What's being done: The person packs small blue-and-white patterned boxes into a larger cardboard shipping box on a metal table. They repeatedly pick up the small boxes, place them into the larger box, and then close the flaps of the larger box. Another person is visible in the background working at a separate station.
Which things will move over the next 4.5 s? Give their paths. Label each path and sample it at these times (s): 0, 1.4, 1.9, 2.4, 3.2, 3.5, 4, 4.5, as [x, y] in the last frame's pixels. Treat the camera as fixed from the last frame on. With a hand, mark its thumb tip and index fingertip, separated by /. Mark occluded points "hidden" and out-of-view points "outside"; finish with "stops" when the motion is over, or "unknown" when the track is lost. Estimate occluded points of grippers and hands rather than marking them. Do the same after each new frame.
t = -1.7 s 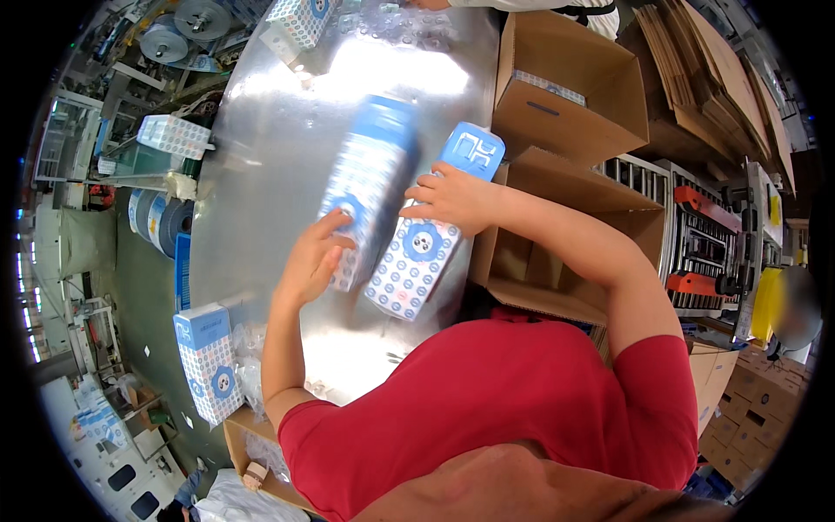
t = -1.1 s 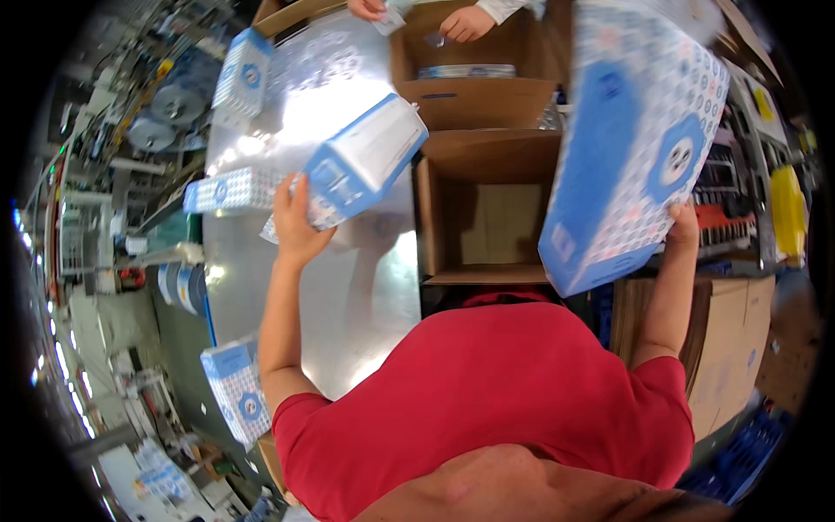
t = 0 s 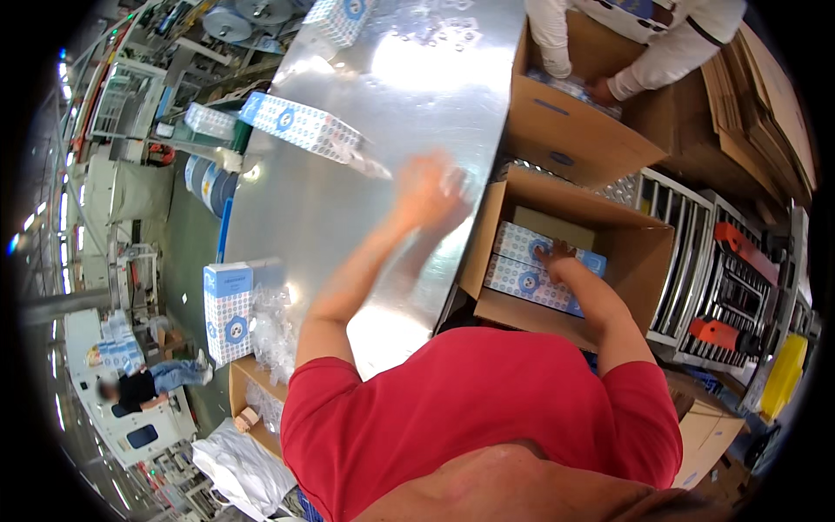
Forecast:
blue-and-white patterned box: [300, 127] [409, 242] [711, 294] [619, 241] [544, 227] [561, 228] stops
blue-and-white patterned box: [211, 121] [358, 192] [480, 169] [526, 289] [534, 291] stops
small clear plastic hook: hidden hidden hidden hidden hidden hidden [276, 303] [473, 237]
left hand: [449, 187]/[450, 169] [372, 180]/[363, 135] [430, 214]/[416, 160] [547, 288]/[554, 271] [319, 311]/[295, 307] [278, 289]/[256, 285] [278, 311]/[272, 302] [417, 267]/[422, 257]
right hand: [551, 273]/[541, 244] [430, 243]/[391, 229] [714, 318]/[704, 286] [623, 309]/[650, 272] [571, 236]/[560, 208] [597, 233]/[596, 209] [479, 221]/[470, 211] [479, 233]/[476, 234]

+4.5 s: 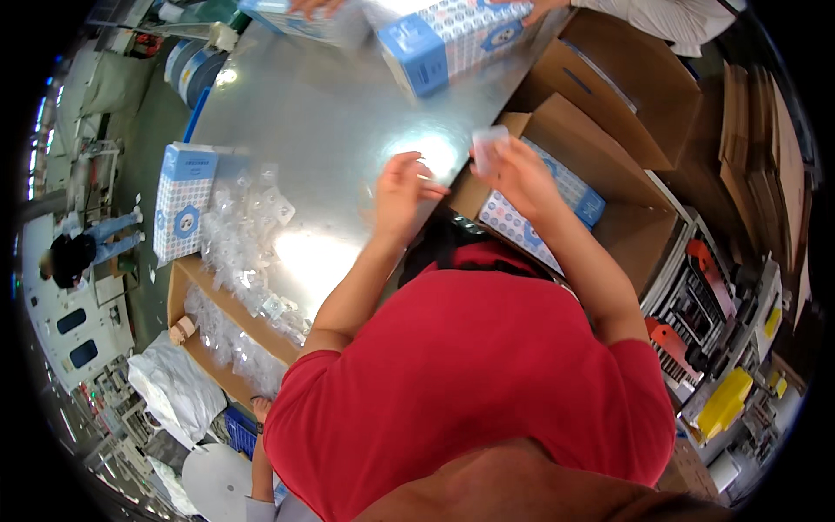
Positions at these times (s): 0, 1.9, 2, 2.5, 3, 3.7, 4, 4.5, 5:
blue-and-white patterned box: hidden hidden hidden hidden hidden [207, 11] [222, 4] [225, 359] [274, 240]
left hand: [418, 163]/[425, 155] [469, 140]/[474, 126] [422, 131]/[422, 112] [395, 162]/[378, 139] unknown
right hand: [498, 146]/[492, 147] [558, 209]/[554, 188] [558, 204]/[560, 180] [512, 190]/[521, 171] [513, 190]/[515, 186] [514, 226]/[502, 198] [508, 225]/[504, 196] [471, 150]/[434, 101] [464, 154]/[427, 101]

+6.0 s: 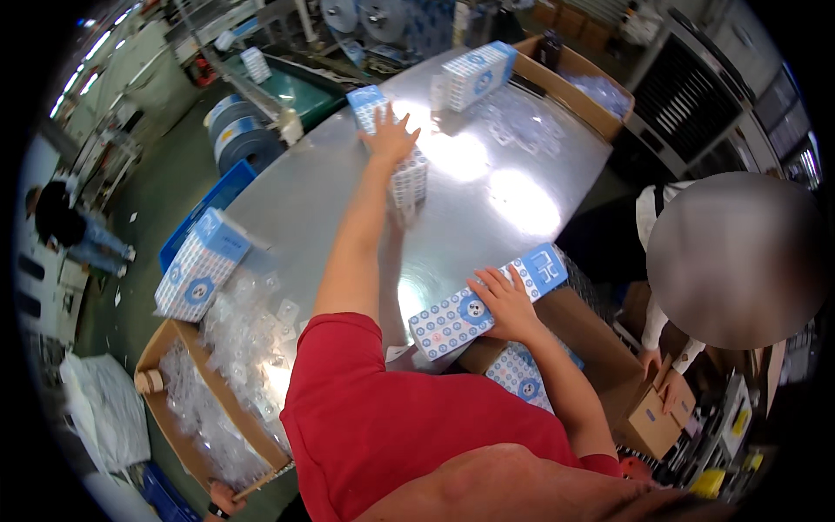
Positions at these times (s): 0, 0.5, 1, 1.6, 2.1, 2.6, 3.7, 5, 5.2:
blue-and-white patterned box: [485, 303] [522, 322] [660, 411] [606, 352] [631, 377] [631, 377] hidden hidden hidden
blue-and-white patterned box: [388, 141] [512, 282] [688, 368] [602, 385] [618, 401] [618, 401] hidden hidden hidden
brown cardboard shipping box: [555, 359] [555, 359] [555, 359] [555, 359] [583, 390] [595, 395] [635, 416] [670, 433] [676, 439]
left hand: [421, 135]/[411, 117] [427, 239]/[437, 206] [537, 321]/[563, 275] [537, 372]/[555, 361] [536, 336]/[542, 310] [560, 383]/[578, 369] [589, 386]/[583, 364] [642, 382]/[642, 355] [649, 392]/[653, 368]
right hand: [479, 328]/[471, 283] [483, 317]/[460, 284] [655, 430]/[647, 411] [564, 379]/[583, 351] [602, 408]/[622, 398] [566, 439]/[581, 408] [640, 402]/[652, 402] [649, 411]/[660, 408] [657, 419]/[668, 415]

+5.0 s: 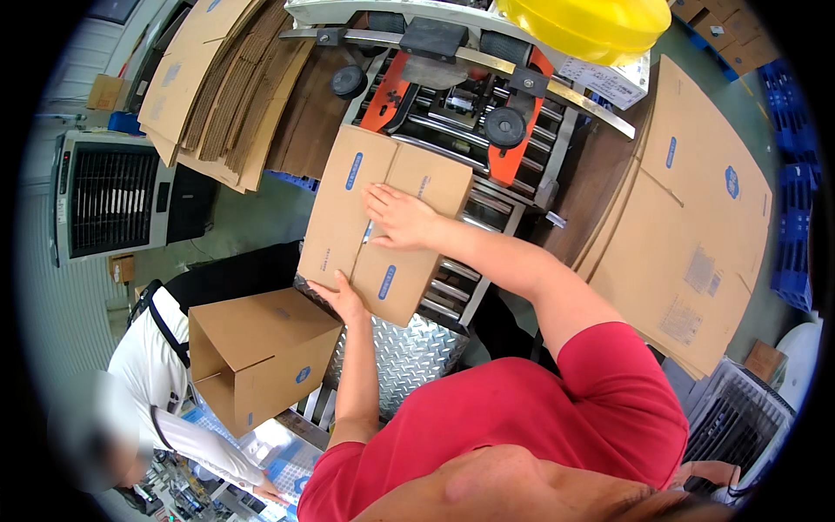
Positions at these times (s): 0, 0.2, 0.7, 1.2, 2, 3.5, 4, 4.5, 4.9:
brown cardboard shipping box: [385, 224] [399, 185] [456, 143] [456, 143] [456, 143] hidden hidden hidden hidden
brown cardboard shipping box: [685, 222] [685, 222] [685, 222] [664, 290] [345, 477] [368, 432] [378, 374] [357, 390] [375, 334]
left hand: [339, 270]/[311, 275] [353, 235]/[320, 243] [405, 196]/[385, 190] [518, 328]/[524, 322] [319, 487]/[308, 482] [333, 468]/[317, 462] [364, 470]/[344, 452] [351, 440]/[324, 433] [384, 403]/[387, 399]
right hand: [376, 236]/[370, 199] [392, 188]/[383, 160] [527, 269]/[532, 239] [526, 378]/[529, 358] [344, 468]/[316, 443] [365, 426]/[335, 404] [418, 276]/[408, 280] [395, 365]/[358, 337] [400, 308]/[367, 282]

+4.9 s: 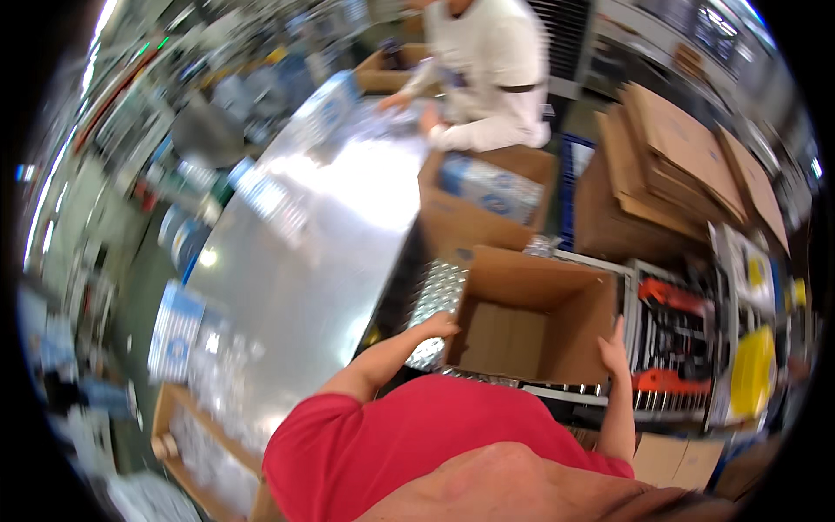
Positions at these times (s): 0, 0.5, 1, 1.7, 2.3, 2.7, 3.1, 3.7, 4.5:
blue-and-white patterned box: [265, 196] [280, 203] [349, 258] [339, 272] [593, 310] [440, 266] [451, 325] [377, 289] [377, 289]
blue-and-white patterned box: hidden [219, 174] [219, 174] [313, 233] [443, 231] [433, 354] [445, 350] stops
blue-and-white patterned box: hidden hidden hidden [266, 189] [266, 189] [266, 189] [266, 189] [298, 223] [336, 288]
blue-and-white patterned box: hidden hidden hidden hidden hidden hidden [184, 162] [184, 162] [240, 183]
brown cardboard shipping box: [532, 317] [483, 308] [474, 294] stops
left hand: [462, 331]/[456, 332] [294, 188]/[287, 179] [304, 170]/[298, 161] [309, 232]/[301, 198] [401, 276]/[405, 224] [433, 360]/[439, 349] [414, 315]/[422, 303] [307, 237]/[294, 209] [282, 192]/[280, 186]
right hand: [600, 340]/[616, 314] [547, 308]/[556, 298] [378, 265]/[345, 256] [357, 280]/[328, 266] [607, 329]/[598, 308] [501, 323]/[501, 282] [472, 340]/[456, 316] [399, 280]/[382, 257] [363, 296]/[337, 271]

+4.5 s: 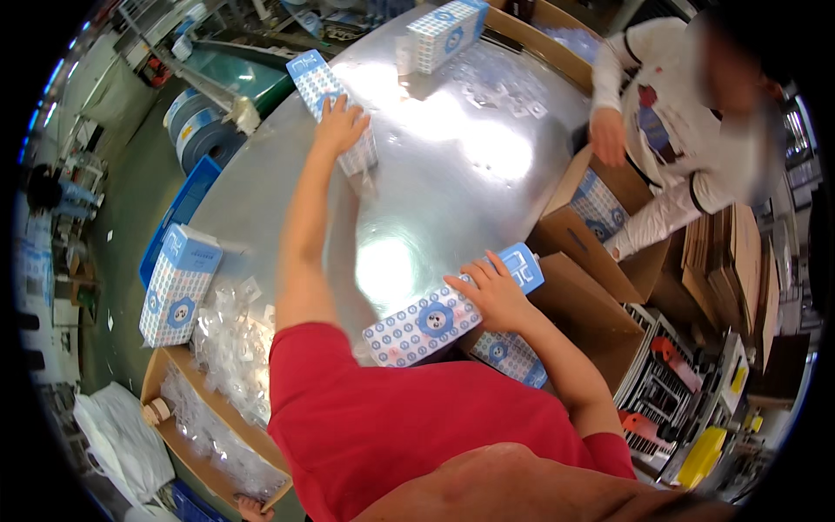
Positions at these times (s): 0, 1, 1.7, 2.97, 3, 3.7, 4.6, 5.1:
blue-and-white patterned box: [450, 309] [638, 386] [534, 316] stops
blue-and-white patterned box: [330, 111] [665, 378] [536, 370] [515, 367] stops
small clear plastic hook: hidden hidden hidden [239, 273] [235, 271] [376, 321] [451, 313] [484, 309]
left hand: [366, 124]/[360, 112] [543, 348]/[592, 327] [521, 355]/[522, 339] [252, 280]/[246, 270] [248, 279]/[243, 269] [376, 325]/[378, 322] [500, 324]/[506, 320] [441, 317]/[448, 310]
right hand: [469, 315]/[449, 281] [644, 404]/[636, 381] [538, 322]/[532, 299] [432, 344]/[396, 305] [432, 345]/[394, 306] [413, 312]/[411, 309] [501, 306]/[498, 290] [505, 303]/[502, 293]

